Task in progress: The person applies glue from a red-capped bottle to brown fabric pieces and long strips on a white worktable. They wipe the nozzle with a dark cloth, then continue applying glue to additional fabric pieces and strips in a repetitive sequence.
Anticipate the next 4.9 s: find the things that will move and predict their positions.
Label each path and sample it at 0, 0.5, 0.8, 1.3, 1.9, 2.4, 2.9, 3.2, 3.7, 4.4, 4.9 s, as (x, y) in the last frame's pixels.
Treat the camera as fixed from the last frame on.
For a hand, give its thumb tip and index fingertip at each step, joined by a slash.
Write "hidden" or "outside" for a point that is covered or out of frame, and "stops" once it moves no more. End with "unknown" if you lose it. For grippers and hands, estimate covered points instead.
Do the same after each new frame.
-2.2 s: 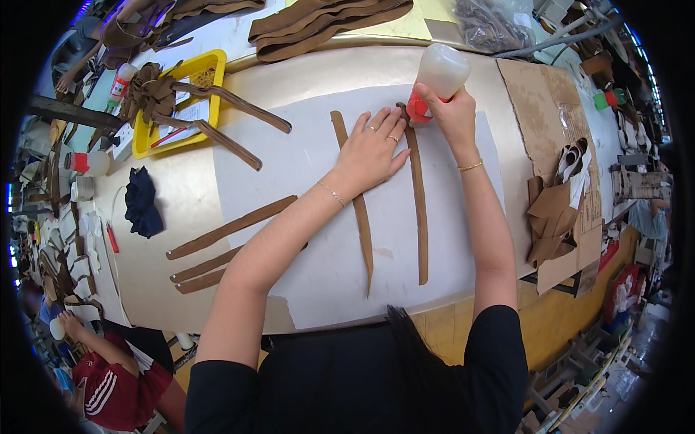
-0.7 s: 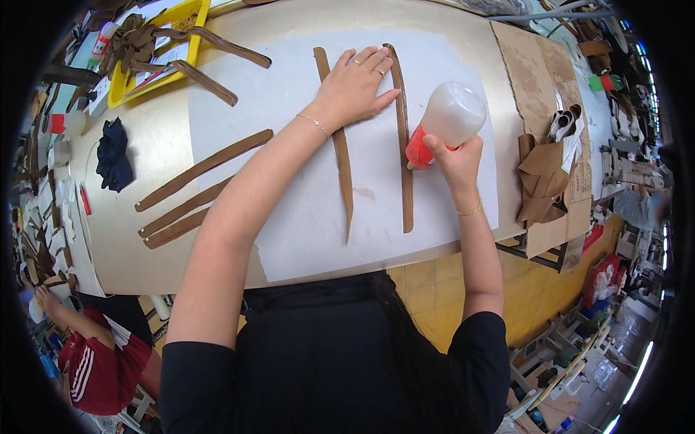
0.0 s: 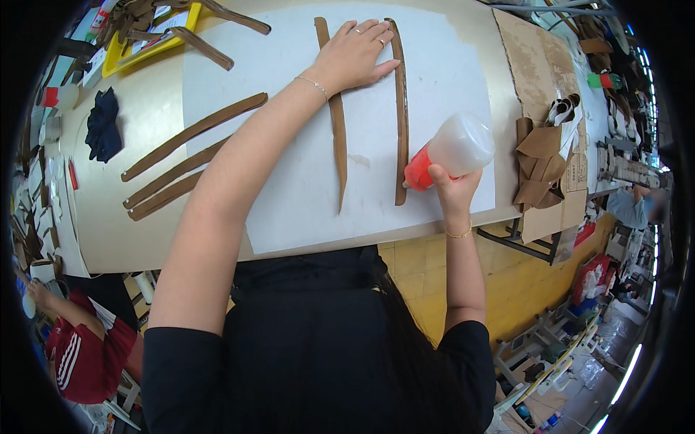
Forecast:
glue bottle with red cap: (450, 152) (454, 194) (489, 187) (552, 201) (510, 146) (505, 145) (503, 139) stops
left hand: (394, 60)/(389, 29) (394, 59)/(389, 28) (393, 59)/(389, 28) (389, 46)/(386, 18) outside (107, 96)/(89, 101) (100, 109)/(74, 115) (247, 43)/(251, 14) (365, 46)/(382, 28) (372, 34)/(385, 15) outside
right hand: (429, 163)/(439, 148) (435, 209)/(460, 177) (511, 200)/(481, 166) (571, 222)/(550, 179) (532, 158)/(500, 132) (528, 154)/(504, 132) (527, 150)/(498, 128) stops

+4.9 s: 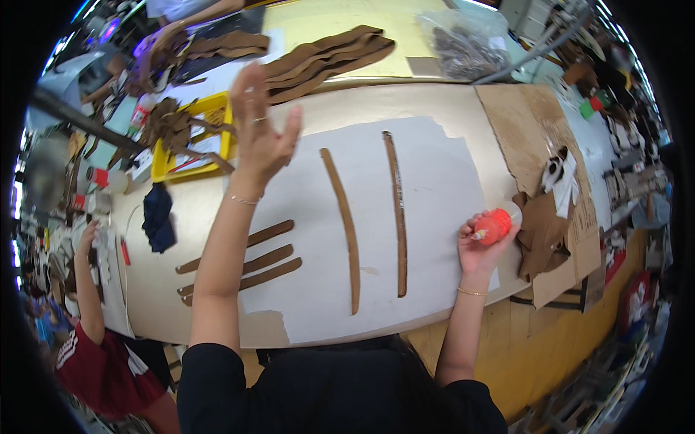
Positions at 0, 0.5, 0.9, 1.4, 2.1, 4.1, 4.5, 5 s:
long brown fabric strip: (400, 213) (400, 213) (400, 213) (400, 213) (400, 213) (407, 178) (408, 175) (412, 167)
dark navy cloth: (159, 217) (161, 203) (160, 204) (158, 219) stops
left hand: (295, 109)/(262, 61) (166, 218)/(160, 214) (161, 218)/(152, 217) (235, 181)/(218, 157) (395, 183)/(408, 165) (420, 110)/(422, 93) (421, 112)/(426, 100) (428, 100)/(433, 87)

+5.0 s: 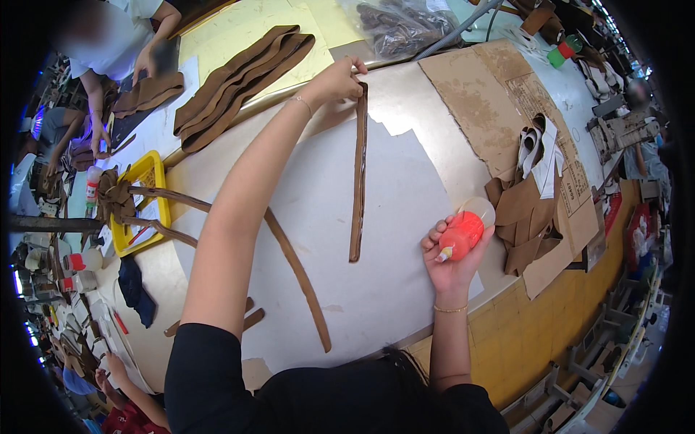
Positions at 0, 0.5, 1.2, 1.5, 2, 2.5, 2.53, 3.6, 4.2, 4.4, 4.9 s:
glue bottle with red cap: (465, 230) (464, 233) (473, 219) (475, 213) (472, 217) (470, 217) (469, 216) (469, 218) (455, 217) (430, 213) (363, 208)
long brown fabric strip: (361, 171) (356, 100) (342, 104) stops
dark navy cloth: (136, 291) (136, 291) (136, 291) (136, 291) (134, 280) (182, 168) (208, 152) (102, 279) (130, 302) stops
left hand: (359, 92)/(363, 75) (351, 25)/(342, 3) (133, 262)/(132, 262) (116, 297)/(122, 294) (128, 287)/(117, 283) (172, 134)/(163, 117) (208, 119)/(197, 102) (76, 257)/(82, 248) (130, 255)/(123, 254) (198, 238)/(199, 235) (196, 245)/(199, 246)
right hand: (494, 226)/(453, 222) (494, 229)/(453, 223) (498, 216)/(462, 204) (501, 215)/(466, 199) (499, 217)/(465, 204) (499, 217)/(466, 204) (499, 216)/(465, 204) (497, 217)/(462, 206) (488, 211)/(443, 206) (469, 202)/(414, 202) (401, 186)/(340, 200)

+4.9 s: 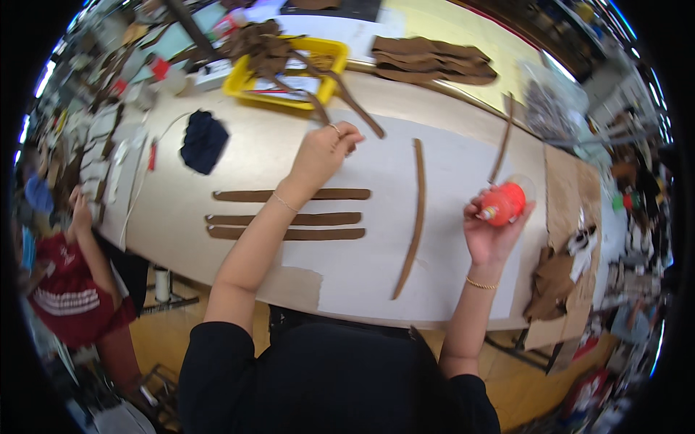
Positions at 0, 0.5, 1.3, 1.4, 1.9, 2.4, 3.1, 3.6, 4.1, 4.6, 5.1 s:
glue bottle with red cap: (506, 201) (466, 177) (444, 173) (448, 175) (468, 165) (445, 153) (464, 171) (449, 185) (433, 189) (424, 187) (421, 187)
dark navy cloth: (203, 141) (203, 141) (203, 141) (203, 141) (197, 137) (361, 201) (373, 218) (364, 213) (353, 222) (349, 227) (356, 222)
left hand: (353, 139)/(350, 141) (215, 132)/(237, 129) (174, 150)/(187, 161) (177, 153)/(193, 160) (194, 133)/(189, 128) (332, 162)/(368, 157) (385, 208)/(389, 203) (365, 199)/(378, 188) (351, 210)/(368, 193) (333, 214)/(358, 199) (358, 209)/(370, 186)
right hand: (534, 202)/(497, 187) (498, 172)/(453, 167) (482, 169)/(435, 165) (486, 170)/(439, 164) (502, 164)/(459, 153) (497, 151)/(434, 133) (503, 183)/(439, 153) (490, 194)/(437, 161) (474, 192)/(422, 166) (467, 181)/(410, 172) (462, 180)/(409, 167)

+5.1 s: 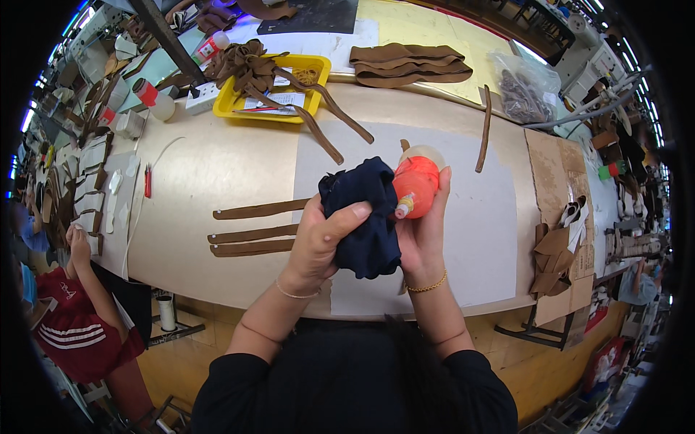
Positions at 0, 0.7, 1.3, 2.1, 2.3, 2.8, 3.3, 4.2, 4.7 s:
glue bottle with red cap: (417, 181) (419, 183) (426, 185) (462, 127) (455, 116) (434, 100) (418, 98) (430, 99) (434, 111)
dark navy cloth: (363, 218) (287, 192) (189, 164) stops
left hand: (365, 204)/(371, 184) (264, 176)/(268, 147) (194, 160)/(171, 147) (402, 176)/(409, 155) (404, 169)/(407, 148) (405, 163)/(406, 146) stops
right hand: (453, 170)/(404, 165) (451, 168)/(404, 178) (455, 169)/(410, 178) (461, 121)/(453, 122) (447, 112)/(445, 115) (417, 102)/(427, 101) (398, 112)/(410, 103) (410, 105)/(423, 102) (415, 116)/(425, 113)

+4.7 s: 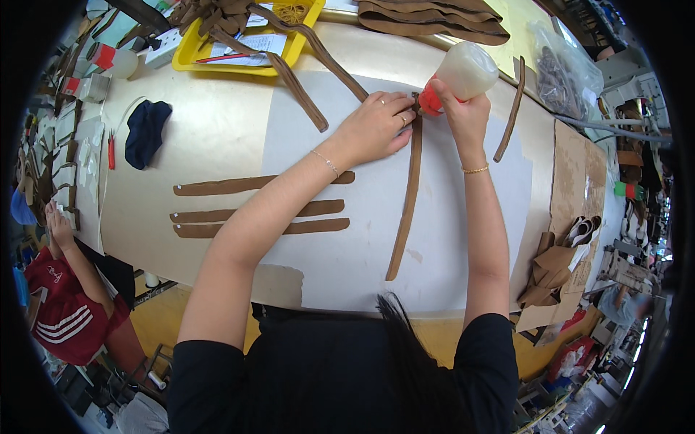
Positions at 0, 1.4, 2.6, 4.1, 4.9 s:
glue bottle with red cap: (459, 78) (470, 110) (454, 157) (434, 249) (516, 273)
left hand: (407, 131)/(413, 115) (412, 134)/(414, 113) (413, 130)/(413, 111) (413, 125)/(414, 99) (410, 115)/(409, 90)
right hand: (432, 80)/(445, 77) (456, 106)/(460, 103) (436, 161)/(444, 150) (411, 268)/(430, 232) (542, 283)/(510, 252)

